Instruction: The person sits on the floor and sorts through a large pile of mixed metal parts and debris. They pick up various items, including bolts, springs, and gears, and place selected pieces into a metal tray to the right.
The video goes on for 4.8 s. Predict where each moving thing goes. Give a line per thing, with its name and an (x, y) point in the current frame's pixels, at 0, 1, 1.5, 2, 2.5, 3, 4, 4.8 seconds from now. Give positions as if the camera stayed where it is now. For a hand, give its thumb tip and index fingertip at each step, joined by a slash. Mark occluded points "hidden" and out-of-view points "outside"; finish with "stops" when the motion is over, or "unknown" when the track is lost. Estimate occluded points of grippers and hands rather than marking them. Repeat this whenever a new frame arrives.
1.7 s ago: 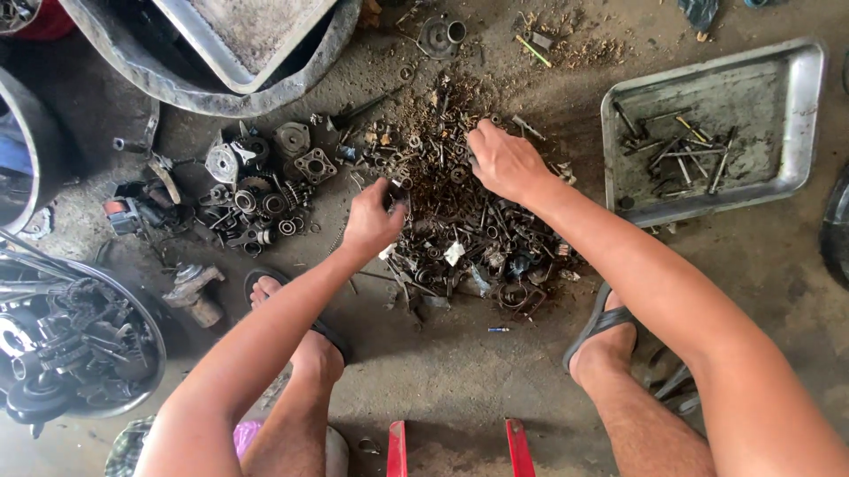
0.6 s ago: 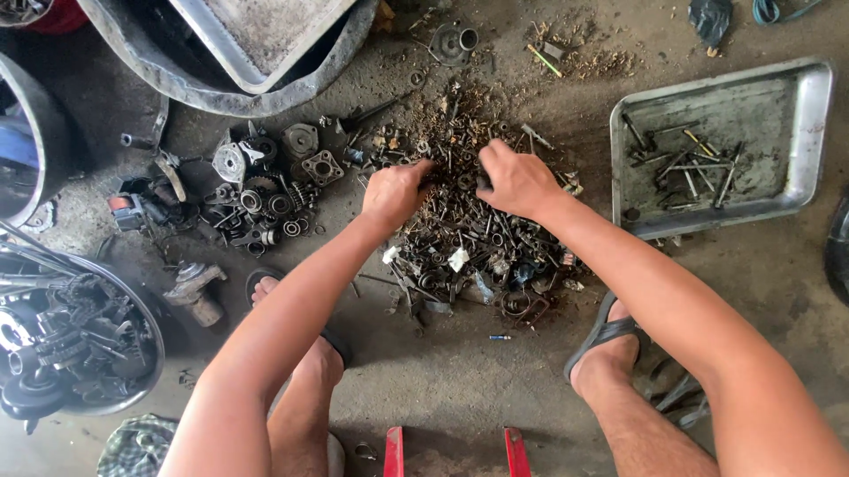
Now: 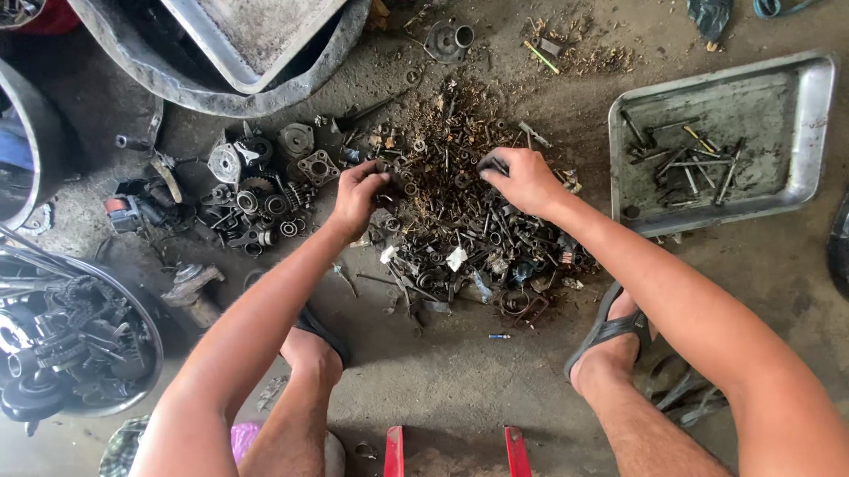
long thin steel bolt: hidden (489, 241) (527, 250) (593, 214) (668, 172) (756, 123) stops
left hand: (387, 176)/(395, 174) (476, 226)/(476, 205) outside (338, 191)/(337, 190) (364, 219)/(377, 191) (294, 219)/(292, 209) (361, 211)/(364, 208) (361, 167)/(366, 178)
right hand: (487, 176)/(483, 166) (468, 204)/(456, 212) (500, 210)/(493, 234) (505, 215)/(503, 212) (577, 194)/(583, 168) (486, 233)/(485, 218) (429, 152)/(427, 148) (454, 141)/(451, 132)

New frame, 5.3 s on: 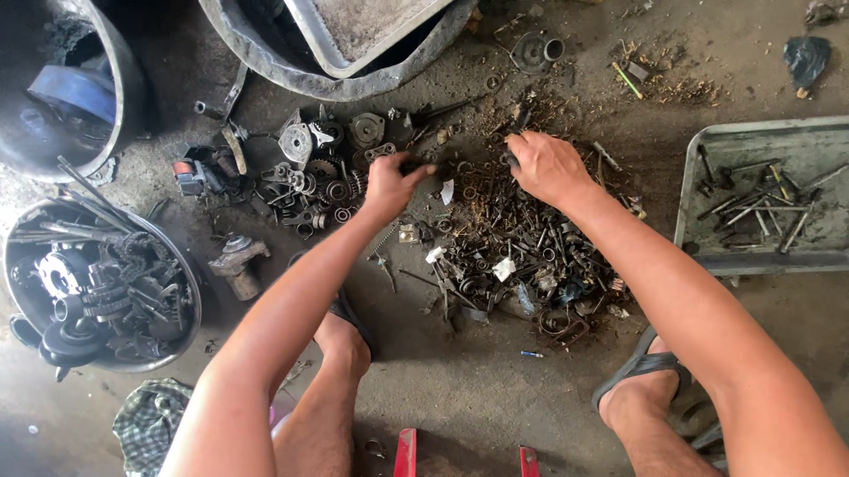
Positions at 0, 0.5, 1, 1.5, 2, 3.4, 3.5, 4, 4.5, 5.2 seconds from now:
left hand: (435, 175)/(422, 170) (425, 144)/(417, 144) (409, 168)/(414, 183) (443, 179)/(438, 167) (501, 189)/(501, 174) (443, 143)/(437, 127) (443, 137)/(432, 119) (477, 160)/(484, 153) (469, 155)/(483, 151) (484, 165)/(478, 152)
right hand: (517, 164)/(516, 146) (509, 145)/(507, 139) (493, 163)/(492, 156) (459, 136)/(456, 127) (502, 180)/(496, 208) (550, 175)/(554, 160) (542, 175)/(545, 161) (589, 157)/(587, 154) (530, 147)/(531, 138) (545, 156)/(544, 139)

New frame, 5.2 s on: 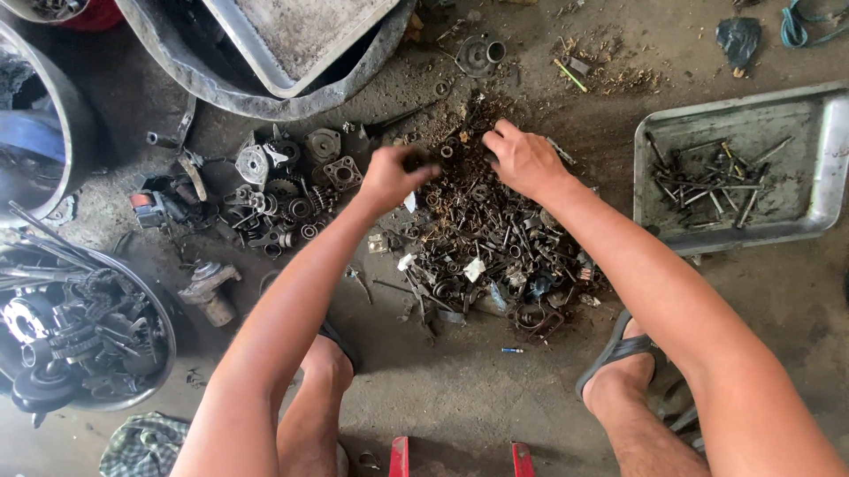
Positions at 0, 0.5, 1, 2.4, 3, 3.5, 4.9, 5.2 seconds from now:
metal rod with ring end: hidden hidden hidden hidden hidden (576, 212) (728, 160) (728, 160)
left hand: (436, 178)/(430, 166) (405, 176)/(409, 176) (383, 160)/(386, 155) (379, 147)/(389, 158) (415, 155)/(415, 138) (426, 148)/(411, 136) (378, 199)/(378, 178) (381, 187)/(376, 169)
right hand: (497, 162)/(494, 146) (473, 151)/(470, 155) (435, 187)/(439, 171) (466, 136)/(466, 142) (463, 170)/(465, 153) (582, 189)/(568, 204) (463, 124)/(460, 111) (447, 113)/(450, 103)

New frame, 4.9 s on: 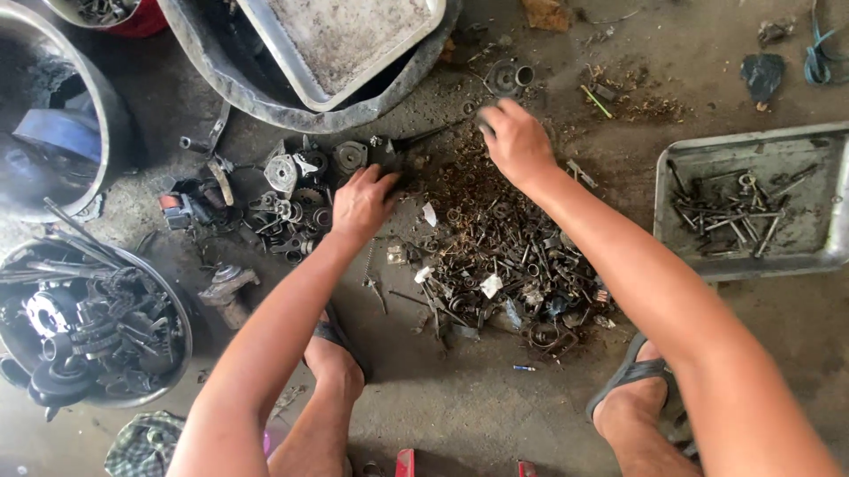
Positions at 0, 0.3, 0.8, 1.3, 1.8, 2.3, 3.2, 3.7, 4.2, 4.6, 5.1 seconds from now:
left hand: (395, 197)/(396, 177) (399, 186)/(395, 168) (407, 188)/(401, 172) (417, 224)/(413, 205) (397, 187)/(395, 174) (404, 178)/(395, 170) (406, 182)/(398, 157) (404, 182)/(402, 160) (407, 173)/(397, 153) (652, 209)/(653, 188) (514, 210)/(522, 192)
right hand: (482, 128)/(481, 115) (467, 116)/(470, 108) (467, 122)/(476, 113) (458, 211)/(453, 201) (458, 211)/(456, 212) (499, 179)/(493, 185) (442, 209)/(447, 192) (528, 230)/(517, 217) (577, 246)/(572, 240) (773, 202)/(801, 172) (665, 221)/(670, 205)

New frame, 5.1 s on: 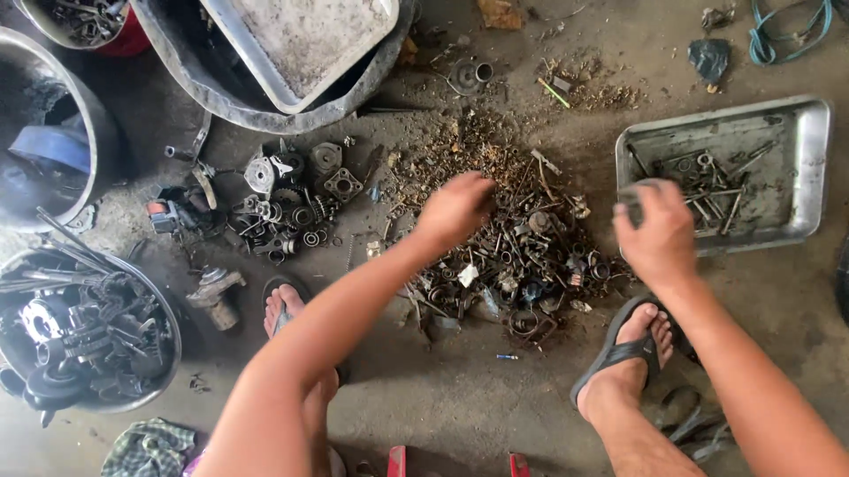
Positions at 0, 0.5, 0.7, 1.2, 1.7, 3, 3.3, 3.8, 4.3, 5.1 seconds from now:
left hand: (482, 208)/(489, 190) (401, 177)/(395, 166) (405, 169)/(408, 167) (401, 181)/(396, 157) (347, 164)/(358, 169) (338, 220)/(340, 210) (339, 199)/(338, 190) (394, 212)/(388, 204) (381, 197)/(385, 198) (359, 224)/(357, 213)
right hand: (622, 208)/(625, 193) (471, 177)/(464, 163) (459, 178)/(459, 166) (465, 157)/(453, 148) (435, 153)/(438, 145) (397, 179)/(397, 179) (397, 186)/(402, 168) (433, 174)/(424, 184) (444, 196)/(446, 200) (459, 200)/(463, 202)

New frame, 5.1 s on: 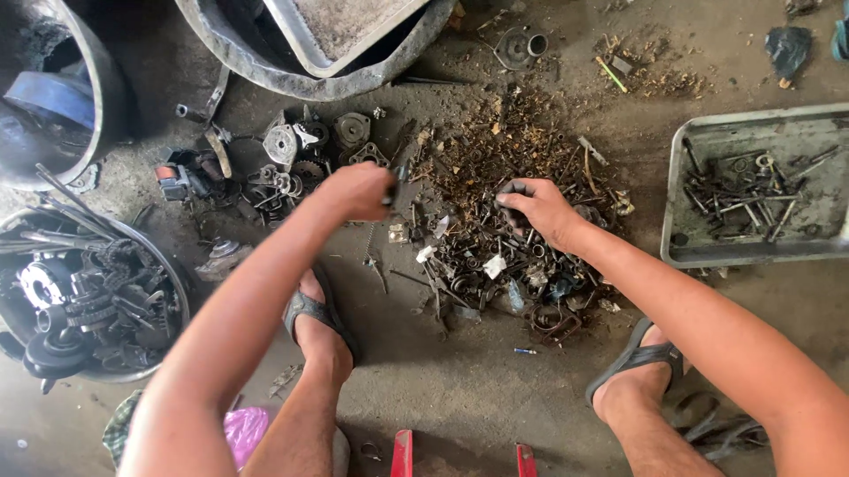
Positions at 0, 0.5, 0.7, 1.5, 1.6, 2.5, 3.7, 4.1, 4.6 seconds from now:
left hand: (385, 214)/(383, 201) (421, 190)/(423, 185) (433, 202)/(435, 195) (428, 184)/(427, 178) (409, 171)/(421, 176) (431, 154)/(429, 162) (443, 167)/(439, 168) (463, 134)/(446, 147) (463, 171)/(460, 153)
right hand: (499, 198)/(503, 201) (504, 177)/(503, 169) (488, 167)/(481, 160) (452, 182)/(460, 184) (463, 188)/(461, 177) (470, 204)/(467, 204) (492, 162)/(497, 158) (497, 170)/(503, 154) (569, 123)/(562, 126)

